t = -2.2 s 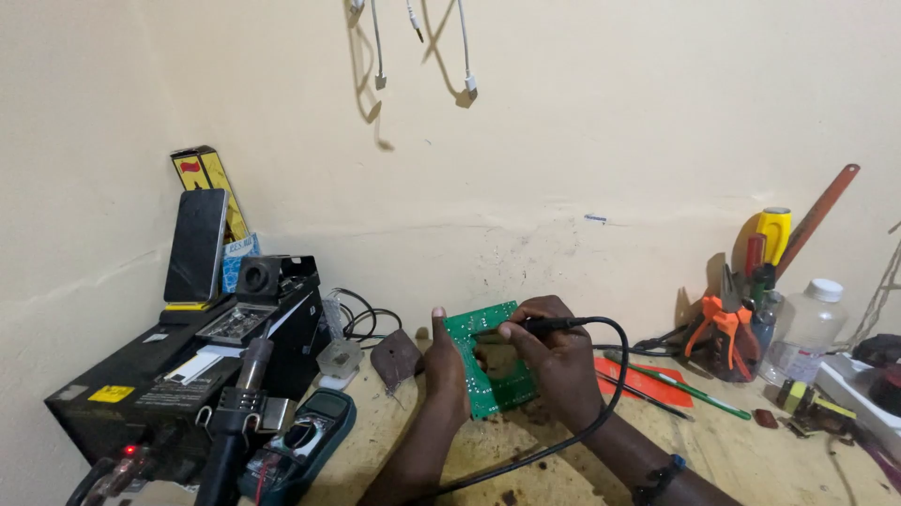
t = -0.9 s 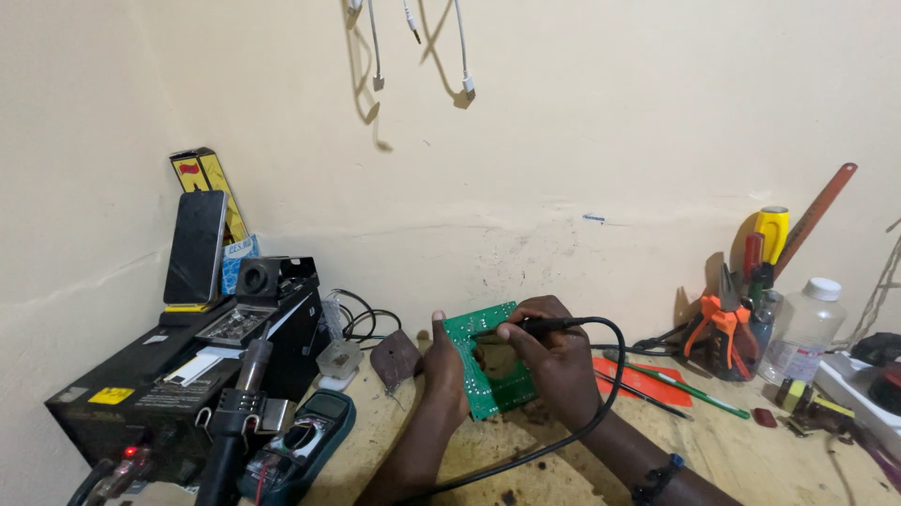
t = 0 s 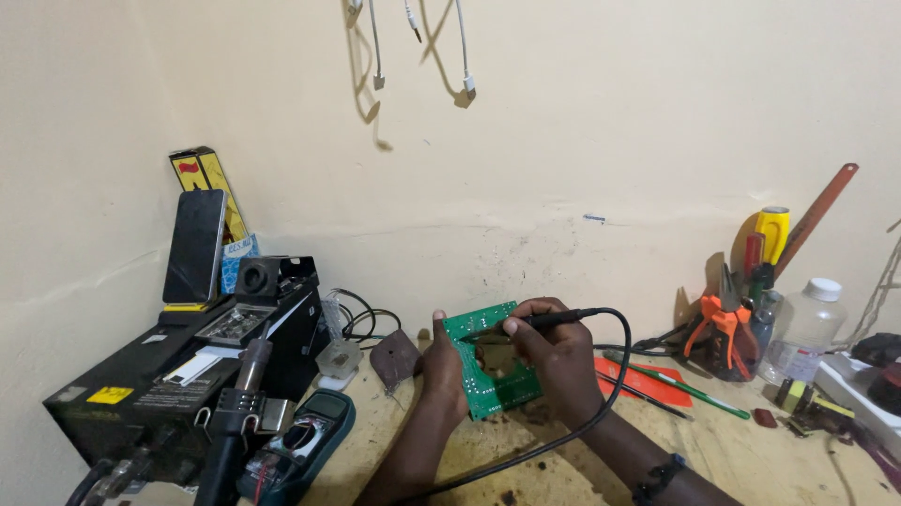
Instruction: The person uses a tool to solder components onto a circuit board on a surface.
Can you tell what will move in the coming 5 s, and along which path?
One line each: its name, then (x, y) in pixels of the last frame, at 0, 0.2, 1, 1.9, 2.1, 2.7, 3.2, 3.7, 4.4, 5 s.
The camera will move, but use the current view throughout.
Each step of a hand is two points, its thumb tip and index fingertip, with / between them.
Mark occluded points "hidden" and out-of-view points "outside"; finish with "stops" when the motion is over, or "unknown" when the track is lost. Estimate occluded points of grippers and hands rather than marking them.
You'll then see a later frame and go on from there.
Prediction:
left hand: (437, 311)/(434, 350) (439, 310)/(436, 341) (442, 310)/(442, 334) (439, 309)/(469, 331) stops
right hand: (508, 320)/(511, 323) (508, 320)/(510, 325) (513, 322)/(513, 324) (523, 311)/(528, 315) (530, 311)/(533, 314) (524, 313)/(528, 317) (524, 313)/(524, 319) (524, 311)/(526, 317) (519, 313)/(517, 318) (521, 313)/(520, 321)

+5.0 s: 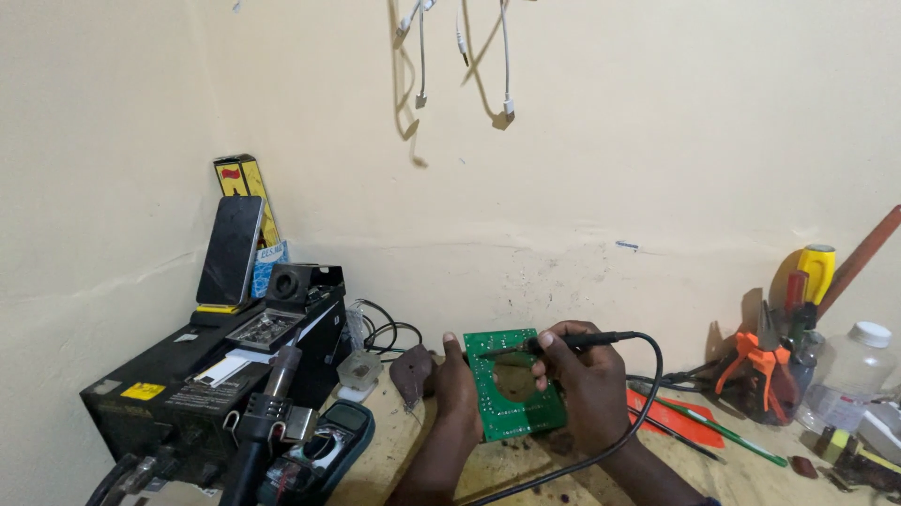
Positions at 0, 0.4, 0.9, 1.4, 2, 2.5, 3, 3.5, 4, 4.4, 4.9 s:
black corded soldering iron: (558, 343) (557, 342) (558, 340) (556, 344) (551, 346) (551, 346) (552, 347) (568, 334) stops
left hand: (445, 336)/(488, 349) (448, 334)/(480, 347) (449, 334)/(485, 347) (453, 331)/(460, 363) (451, 331)/(468, 359) (452, 325)/(460, 351) (449, 328)/(455, 362) (477, 334)/(504, 339) (479, 328)/(495, 329) (485, 333)/(498, 324) (478, 334)/(485, 327)
right hand: (545, 334)/(543, 342) (545, 333)/(544, 337) (547, 332)/(545, 337) (545, 338)/(545, 341) (533, 345)/(535, 344) (536, 341)/(535, 345) (538, 342)/(539, 343) (551, 331)/(553, 331) (556, 327)/(556, 327) stops

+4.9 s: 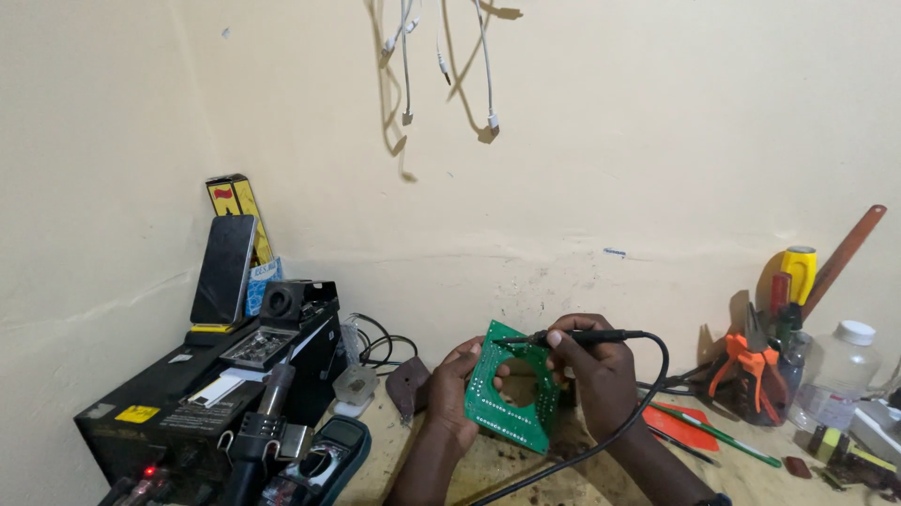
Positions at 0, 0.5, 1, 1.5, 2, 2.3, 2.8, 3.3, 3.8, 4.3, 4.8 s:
green circuit board: (514, 385) (514, 386) (513, 383) (509, 378) (495, 385) stops
left hand: (474, 344)/(481, 337) (475, 341)/(493, 334) (465, 333)/(498, 331) (482, 356)/(438, 347) (483, 373)/(482, 352) (478, 372)/(454, 345) (476, 361)/(486, 329) (477, 365)/(486, 330) (477, 360)/(483, 330) (475, 362)/(483, 335) (473, 361)/(497, 388)
right hand: (552, 333)/(555, 335) (553, 334)/(555, 336) (558, 330)/(560, 331) (570, 325)/(572, 327) (562, 330)/(564, 332) (562, 331)/(564, 332) (561, 329)/(562, 332) (560, 331)/(561, 334) (563, 328)/(562, 331) (561, 329)/(560, 331) (557, 334)/(557, 333)

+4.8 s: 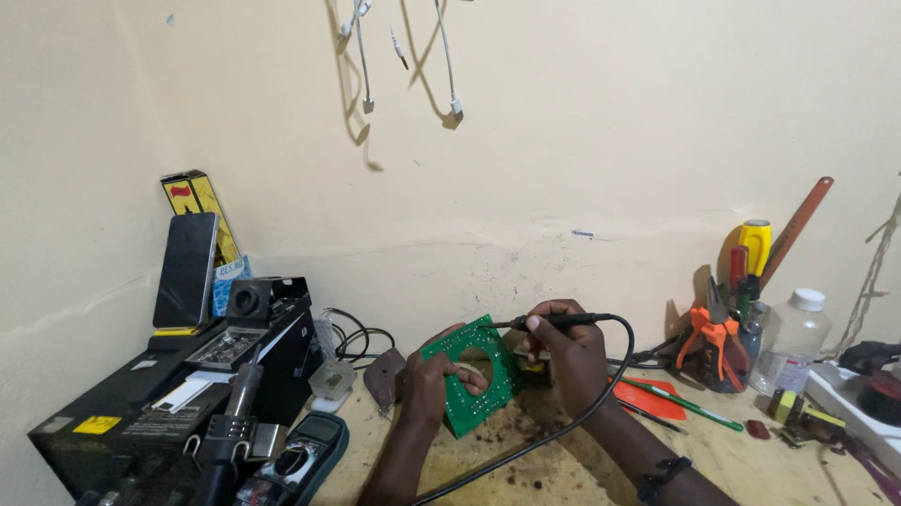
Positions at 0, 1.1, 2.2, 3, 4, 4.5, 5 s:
left hand: (451, 350)/(476, 375) (451, 352)/(467, 365) (457, 360)/(454, 321) (459, 358)/(432, 357) (461, 354)/(416, 351) (462, 354)/(421, 353) (463, 353)/(460, 362)

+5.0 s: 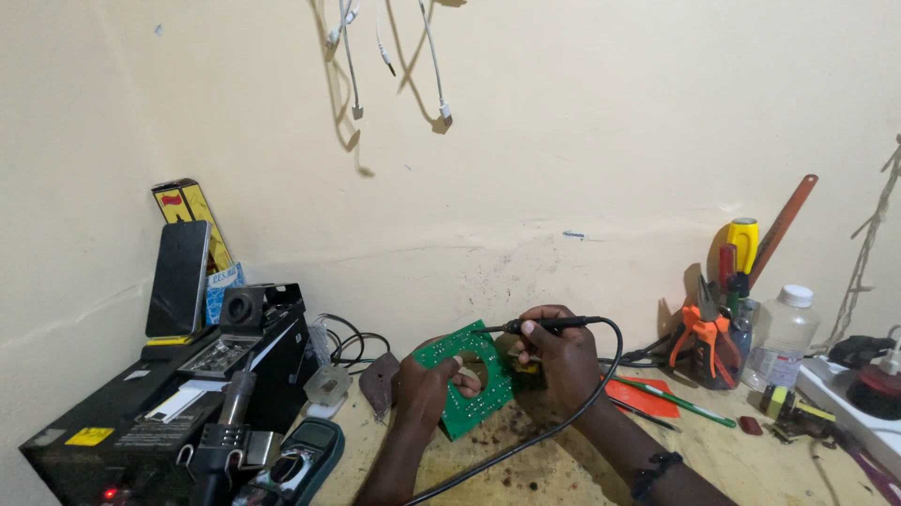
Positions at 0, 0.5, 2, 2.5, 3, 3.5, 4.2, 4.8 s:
left hand: (460, 355)/(457, 364) (459, 355)/(417, 354) (455, 355)/(417, 358) (455, 354)/(418, 357) (460, 368)/(449, 381) (461, 365)/(471, 381) (455, 360)/(454, 336) (457, 357)/(451, 363)

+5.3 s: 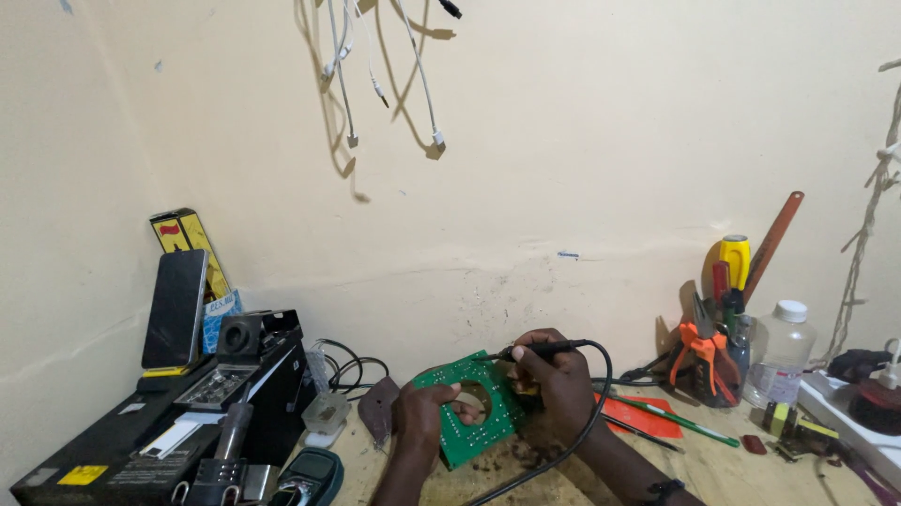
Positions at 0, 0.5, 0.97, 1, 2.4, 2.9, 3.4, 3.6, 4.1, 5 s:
green circuit board: (467, 408) (473, 372) (501, 401) (504, 402) (464, 395) (459, 408) stops
black corded soldering iron: (535, 351) (556, 330) (559, 332) (558, 333) (550, 334) (549, 339) (541, 344) (538, 346) stops
left hand: (457, 379)/(436, 379) (467, 384)/(477, 349) (528, 420)/(511, 385) (533, 420)/(510, 385) (426, 351)/(461, 369) (441, 374)/(464, 368) (441, 375)/(464, 372) (440, 377)/(467, 372) (440, 382)/(461, 375) (436, 384)/(453, 374)
right hand: (516, 350)/(519, 350) (546, 324)/(541, 328) (541, 326)/(541, 333) (541, 326)/(541, 333) (538, 325)/(538, 329) (534, 332)/(534, 335) (530, 341)/(529, 342) (529, 349)/(527, 345) (527, 358)/(517, 347) (525, 356)/(518, 348)

